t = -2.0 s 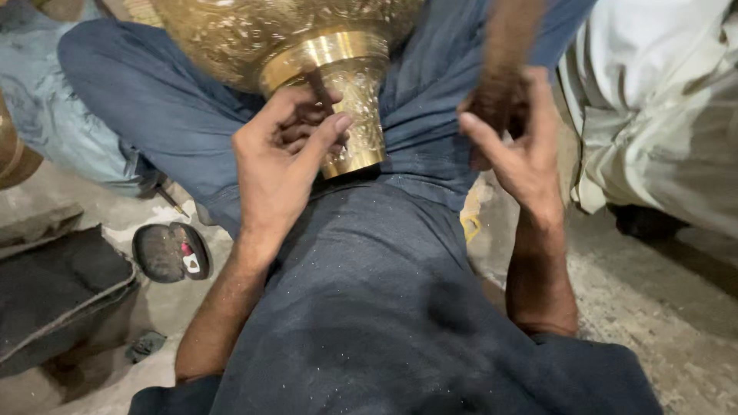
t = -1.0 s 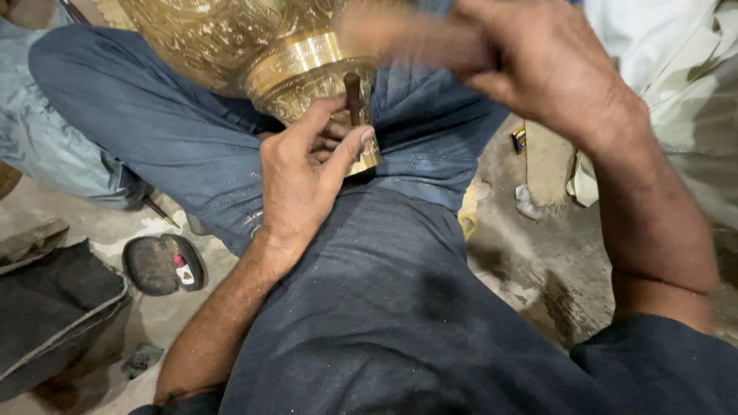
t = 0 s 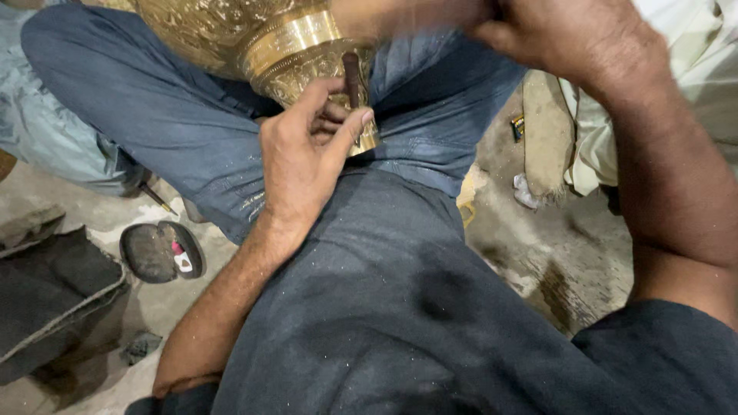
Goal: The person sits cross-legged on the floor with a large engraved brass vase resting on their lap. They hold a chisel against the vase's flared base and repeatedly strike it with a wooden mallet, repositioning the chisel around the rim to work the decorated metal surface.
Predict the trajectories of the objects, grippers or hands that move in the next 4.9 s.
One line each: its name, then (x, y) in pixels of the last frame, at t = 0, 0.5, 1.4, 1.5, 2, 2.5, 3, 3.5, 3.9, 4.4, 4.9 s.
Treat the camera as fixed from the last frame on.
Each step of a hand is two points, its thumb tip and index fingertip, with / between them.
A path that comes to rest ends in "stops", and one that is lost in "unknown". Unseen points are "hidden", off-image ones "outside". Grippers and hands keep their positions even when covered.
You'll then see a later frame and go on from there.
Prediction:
small dark metal chisel: (354, 85) (357, 83) (353, 71) (354, 74) (351, 71) (351, 72) (351, 67) (344, 68) (337, 65) stops
wooden stick mallet: (420, 29) (416, 23) outside (417, 17) (418, 14) (421, 7) outside outside outside outside outside
left hand: (366, 113)/(348, 85) (366, 107)/(347, 78) (362, 101)/(347, 70) (361, 100)/(346, 68) (358, 100)/(342, 64) (357, 99)/(342, 65) (358, 98)/(342, 60) (351, 99)/(337, 61) (346, 97)/(328, 61) (341, 98)/(324, 58) (339, 101)/(325, 62)

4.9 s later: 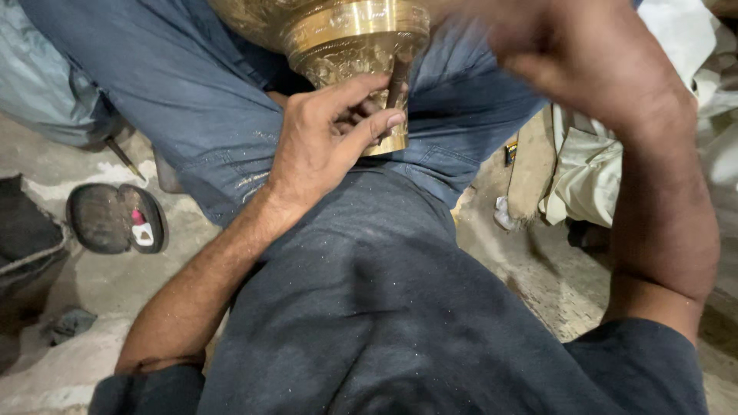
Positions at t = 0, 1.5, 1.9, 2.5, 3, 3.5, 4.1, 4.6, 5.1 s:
small dark metal chisel: (397, 88) (367, 91) (361, 97) (351, 96) (339, 98) (319, 103) (299, 113) (291, 112) (271, 114)
wooden stick mallet: (502, 21) (442, 18) (438, 36) outside outside outside (375, 37) (360, 20) (345, 9)
left hand: (397, 121)/(389, 83) (367, 126)/(360, 92) (360, 129)/(354, 89) (350, 131)/(346, 93) (340, 137)/(334, 97) (321, 141)/(316, 100) (298, 149)/(296, 111) (286, 153)/(286, 115) (272, 156)/(273, 115)
right hand: (515, 59)/(513, 19) (491, 49)/outside (484, 42)/(480, 5) (467, 47)/outside (453, 48)/outside (428, 54)/outside (418, 53)/(415, 4) (400, 55)/(402, 8) (369, 62)/(361, 9)

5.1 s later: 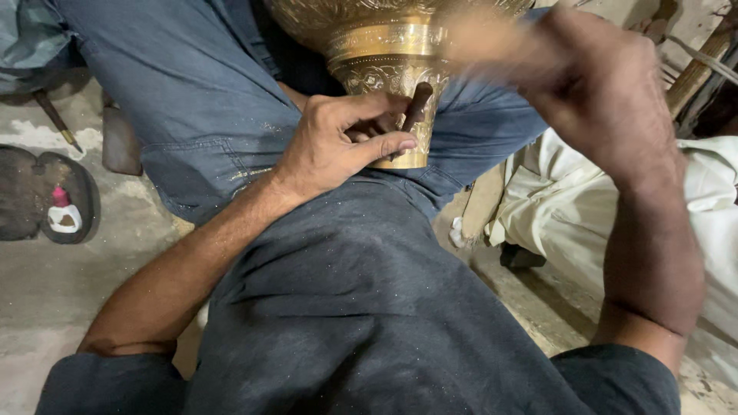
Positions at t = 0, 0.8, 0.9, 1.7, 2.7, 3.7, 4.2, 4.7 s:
large engraved brass vase: (392, 32) (392, 32) (392, 32) (392, 32) (392, 32) (392, 32) (392, 32) outside
small dark metal chisel: (414, 111) (405, 112) (402, 117) (395, 114) (379, 117) (369, 119) hidden hidden
wooden stick mallet: (513, 51) (558, 34) (486, 70) (502, 44) (544, 30) (478, 75) (468, 190) (468, 190)
left hand: (406, 145)/(411, 112) (399, 144)/(402, 108) (395, 145)/(399, 114) (387, 146)/(393, 112) (374, 150)/(381, 119) (364, 150)/(369, 125) outside outside
right hand: (513, 91)/(531, 56) (520, 77)/(544, 57) (515, 79)/(534, 46) (506, 83)/(526, 50) (506, 82)/(528, 52) (508, 79)/(528, 49) (482, 168)/(492, 143) outside

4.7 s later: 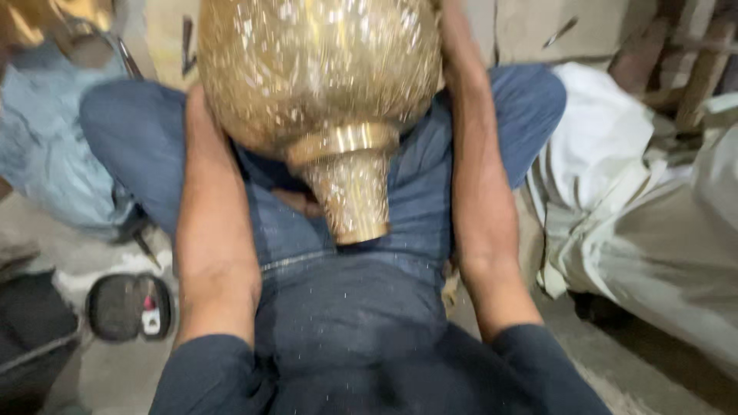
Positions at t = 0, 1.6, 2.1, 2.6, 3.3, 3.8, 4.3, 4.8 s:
large engraved brass vase: (325, 83) (325, 94) (332, 102) (341, 115) stops
small dark metal chisel: hidden hidden hidden hidden (193, 122) (360, 170) (416, 173) (418, 169)
wooden stick mallet: (466, 249) (466, 249) (466, 249) (466, 249) (466, 249) (485, 239) (528, 184) (495, 140)
right hand: outside (404, 16)/(401, 29) unknown

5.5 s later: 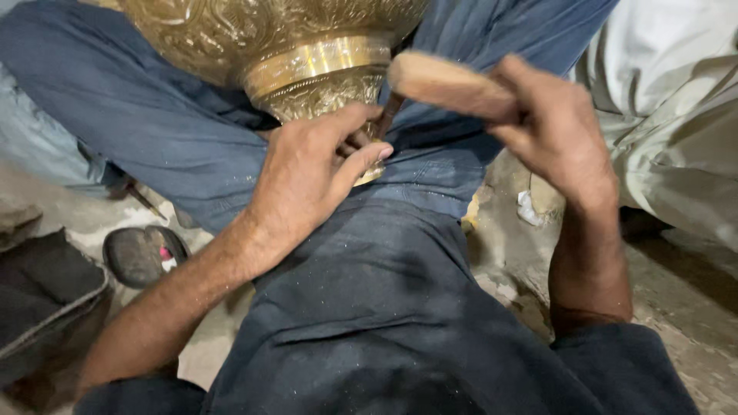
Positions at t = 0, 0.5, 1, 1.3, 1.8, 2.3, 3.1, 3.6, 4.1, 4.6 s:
small dark metal chisel: (386, 119) (386, 117) (378, 124) (381, 124) (374, 120) (371, 124) (368, 121) (361, 126) (355, 127) (351, 129)
wooden stick mallet: (464, 90) (489, 51) (455, 84) (452, 84) (483, 49) (443, 84) (459, 63) (476, 45) (433, 81) (437, 77)
left hand: (389, 149)/(381, 113) (383, 154)/(379, 119) (380, 156)/(372, 117) (378, 160)/(372, 120) (371, 156)/(363, 116) (371, 159)/(362, 122) (366, 159)/(359, 121) (361, 162)/(352, 127) (355, 159)/(347, 123) (351, 161)/(343, 120)
right hand: (485, 123)/(503, 88) (477, 116)/(493, 68) (478, 112)/(492, 74) (481, 110)/(494, 77) (471, 110)/(491, 66) (470, 112)/(478, 63) (468, 112)/(474, 65) (470, 112)/(478, 75) (456, 103)/(461, 56) (471, 107)/(470, 65)

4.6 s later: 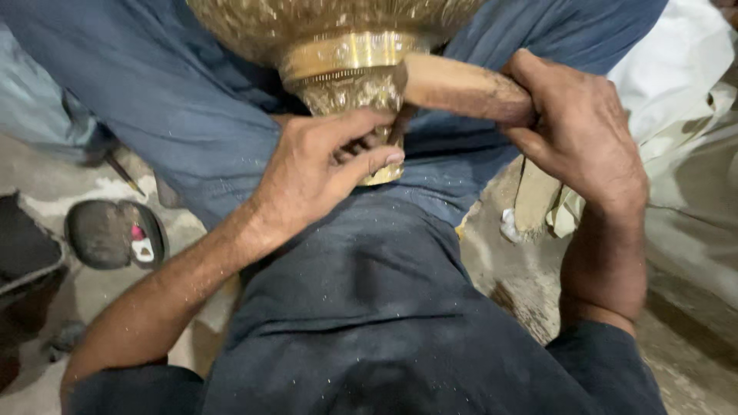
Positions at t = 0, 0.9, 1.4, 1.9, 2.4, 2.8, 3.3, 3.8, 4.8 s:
small dark metal chisel: (399, 128) (389, 126) (383, 128) (378, 120) (373, 123) (365, 127) (360, 125) (348, 124) (340, 131)
wooden stick mallet: (473, 90) (466, 86) (465, 87) (477, 62) (468, 75) (447, 77) (444, 67) (459, 27) (444, 16)
left hand: (395, 159)/(392, 118) (385, 158)/(382, 119) (381, 159)/(377, 119) (373, 160)/(369, 117) (366, 157)/(365, 120) (363, 158)/(360, 120) (354, 156)/(354, 119) (347, 161)/(348, 125) (336, 164)/(335, 120)
right hand: (505, 124)/(513, 84) (501, 118)/(510, 72) (503, 112)/(508, 71) (490, 100)/(506, 74) (489, 112)/(494, 69) (486, 89)/(503, 45) (479, 87)/(487, 43) (469, 87)/(475, 36) (459, 85)/(468, 33)

